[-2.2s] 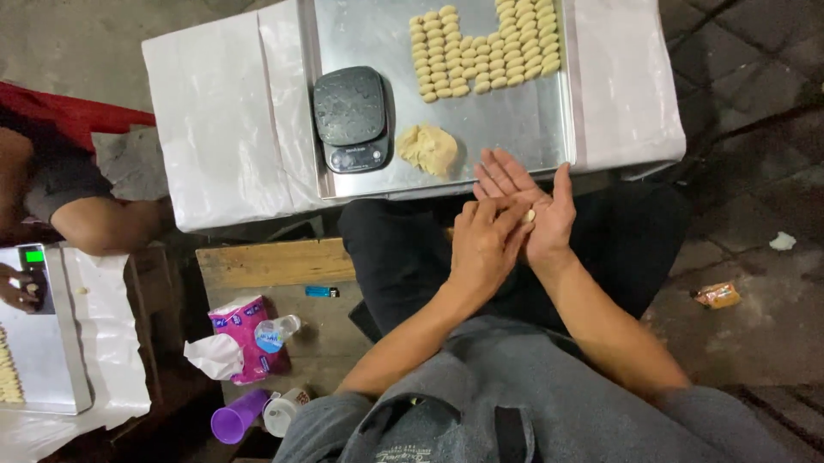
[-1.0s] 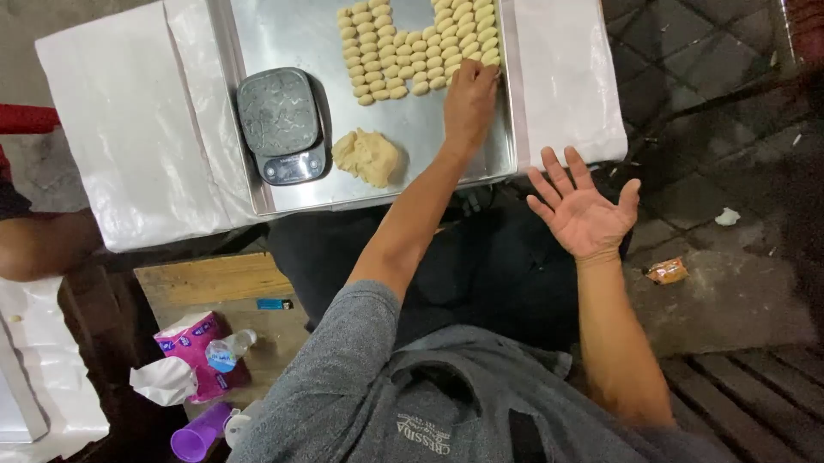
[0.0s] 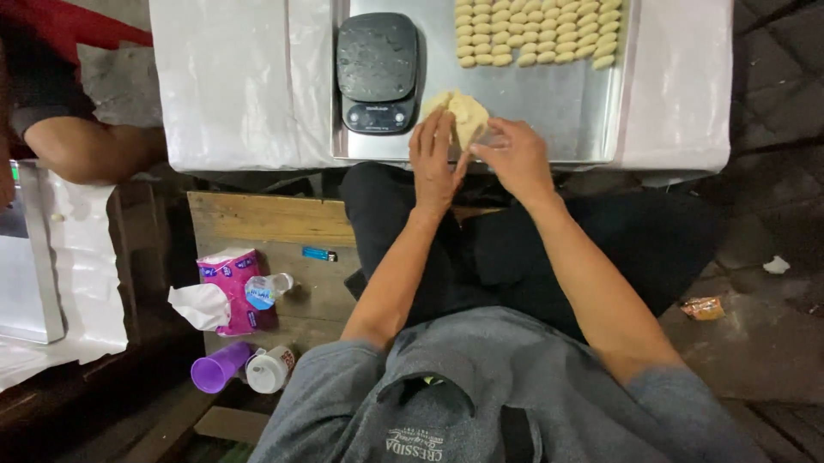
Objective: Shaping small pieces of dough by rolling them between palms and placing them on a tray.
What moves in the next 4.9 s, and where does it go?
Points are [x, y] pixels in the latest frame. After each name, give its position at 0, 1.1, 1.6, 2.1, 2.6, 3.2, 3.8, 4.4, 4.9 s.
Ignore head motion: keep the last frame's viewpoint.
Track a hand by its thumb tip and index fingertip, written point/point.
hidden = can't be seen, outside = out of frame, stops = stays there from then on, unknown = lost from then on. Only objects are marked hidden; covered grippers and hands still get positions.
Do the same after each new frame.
small oval dough piece: hidden [499, 158] [396, 88] [396, 81] [491, 206] [499, 204] hidden hidden hidden
left hand: [472, 143]/[449, 114] [489, 168]/[480, 140] [395, 92]/[396, 97] [395, 81]/[396, 96] [489, 210]/[485, 194] [489, 199]/[485, 183] [483, 190]/[506, 171] [506, 206]/[534, 217] [505, 204]/[491, 155]
right hand: [472, 146]/[492, 120] [501, 162]/[505, 148] [508, 182]/[509, 174] [518, 199]/[517, 194] [504, 198]/[504, 191] [502, 210]/[502, 196] [489, 213]/[492, 155] [520, 234]/[528, 155] [481, 257]/[479, 183]

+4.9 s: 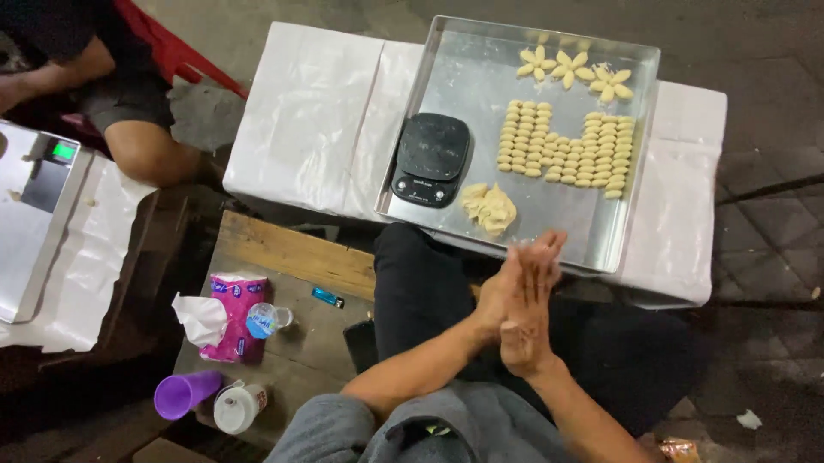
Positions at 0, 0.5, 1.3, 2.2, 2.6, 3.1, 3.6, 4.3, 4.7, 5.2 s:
small oval dough piece: hidden hidden hidden hidden hidden hidden hidden hidden [577, 280] [585, 250]
left hand: [535, 277]/[525, 236] [532, 293]/[554, 292] [530, 303]/[544, 264] [554, 270]/[580, 288] [546, 274]/[572, 268] [560, 317]/[602, 324] [545, 294]/[549, 294] [579, 275]/[562, 228] [568, 246]/[566, 215] [584, 256]/[584, 241]
right hand: [516, 312]/[525, 249] [525, 302]/[542, 242] [507, 314]/[525, 254] [518, 326]/[550, 285] [522, 336]/[545, 277] [560, 366]/[579, 313] [566, 311]/[576, 260] [624, 269]/[566, 243] [626, 256]/[572, 222] [688, 278]/[631, 239]

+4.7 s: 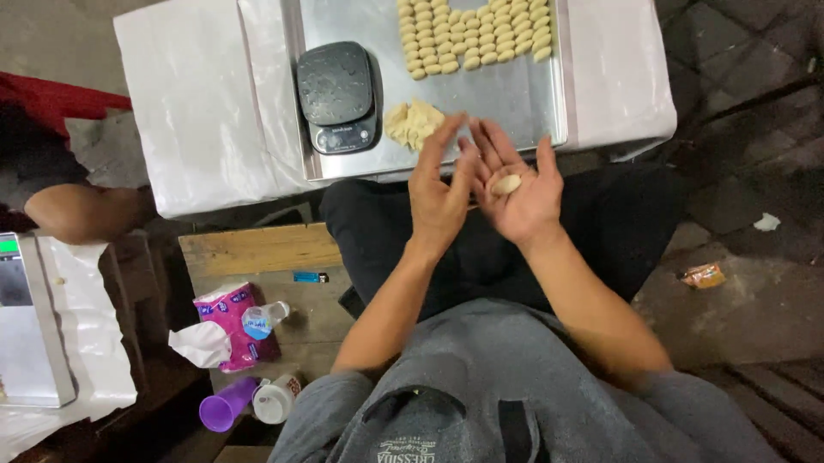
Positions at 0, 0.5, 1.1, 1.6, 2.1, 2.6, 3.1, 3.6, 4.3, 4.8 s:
small oval dough piece: [506, 185] [506, 149] [523, 68] stops
left hand: [477, 156]/[463, 123] [512, 153]/[507, 137] [519, 75]/[519, 66] [515, 84]/[520, 60] [426, 170]/[421, 160] [409, 179]/[409, 168] [405, 179]/[404, 168] [411, 163]/[390, 142] [435, 149]/[417, 117] [430, 146]/[412, 118]
right hand: [549, 138]/[484, 122] [624, 133]/[556, 114] [706, 152]/[632, 123] [693, 149]/[628, 120] [627, 143]/[600, 126] outside/[717, 176] outside/[722, 263] [443, 132]/[446, 106] [436, 139]/[434, 128] [439, 150]/[439, 138]

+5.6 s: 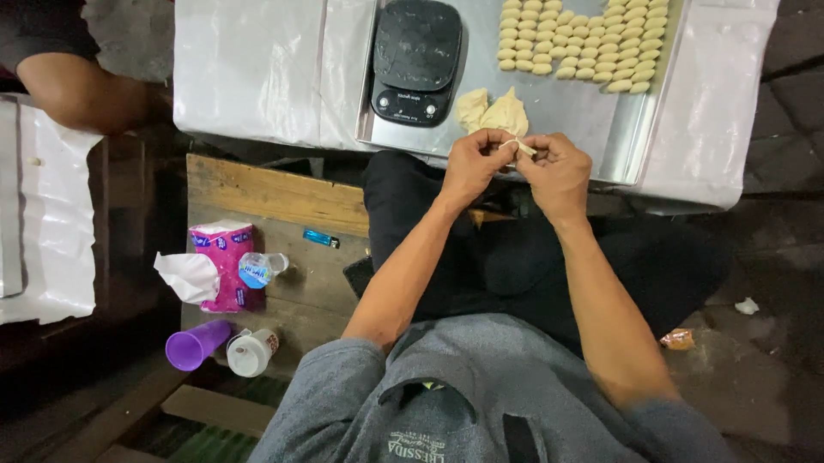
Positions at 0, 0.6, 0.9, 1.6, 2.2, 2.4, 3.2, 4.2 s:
small oval dough piece: [520, 147] [540, 148] [533, 146] [539, 150] [435, 60] [433, 58] hidden hidden
left hand: [522, 147]/[515, 142] [507, 124]/[503, 114] [529, 151]/[525, 140] [522, 145]/[518, 119] [427, 56]/[428, 51] [428, 65]/[424, 60] [508, 194]/[521, 177] [516, 202]/[532, 196]
right hand: [518, 143]/[527, 140] [546, 146]/[553, 139] [539, 144]/[548, 140] [541, 152]/[550, 149] [550, 188]/[547, 183] [551, 196]/[547, 191] [520, 204]/[526, 185] [531, 235]/[555, 164]

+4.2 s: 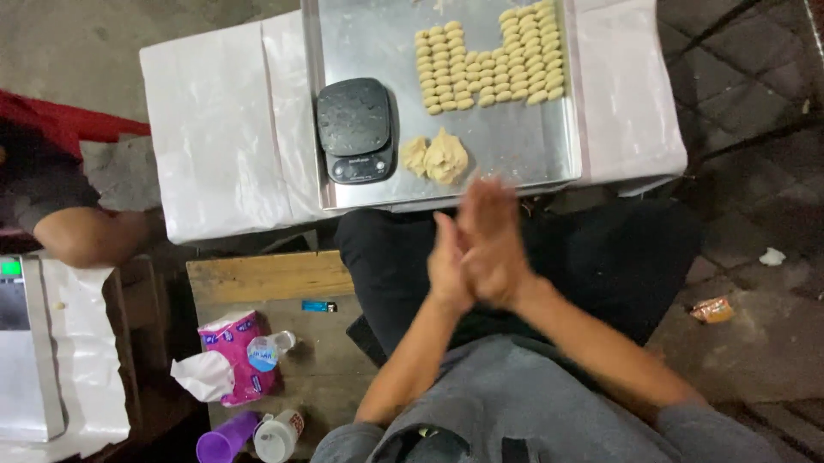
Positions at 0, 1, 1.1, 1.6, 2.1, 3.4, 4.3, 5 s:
left hand: [460, 225]/[480, 214] [449, 261]/[450, 210] [458, 278]/[449, 218] [475, 269]/[473, 224] [471, 245]/[479, 218] [502, 229]/[500, 196] [537, 244]/[535, 203] [539, 244]/[518, 216]
right hand: [469, 253]/[472, 185] [443, 287]/[440, 215] [455, 284]/[456, 214] [473, 263]/[482, 197] [483, 227]/[509, 171] [540, 232]/[524, 203] [548, 219]/[495, 206] [566, 194]/[504, 178]

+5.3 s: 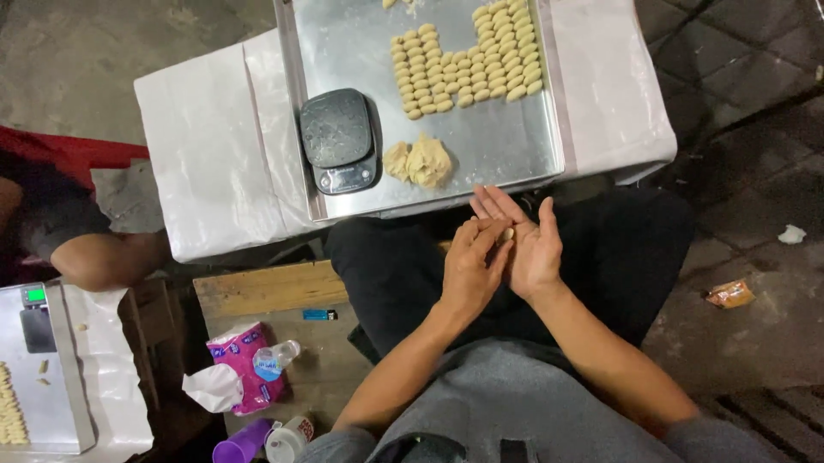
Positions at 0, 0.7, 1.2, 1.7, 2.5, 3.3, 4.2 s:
small oval dough piece: [509, 234] [502, 146] [498, 98] stops
left hand: [513, 242]/[509, 222] [489, 154]/[490, 143] [495, 111]/[496, 99] [486, 119]/[485, 97] [425, 172]/[427, 152] [452, 193]/[439, 169] [413, 167]/[412, 151]
right hand: [556, 199]/[490, 186] [560, 199]/[503, 199] [547, 205]/[493, 210] [522, 212]/[491, 213] [439, 166]/[445, 152] [448, 181]/[457, 172] [463, 186]/[464, 171]

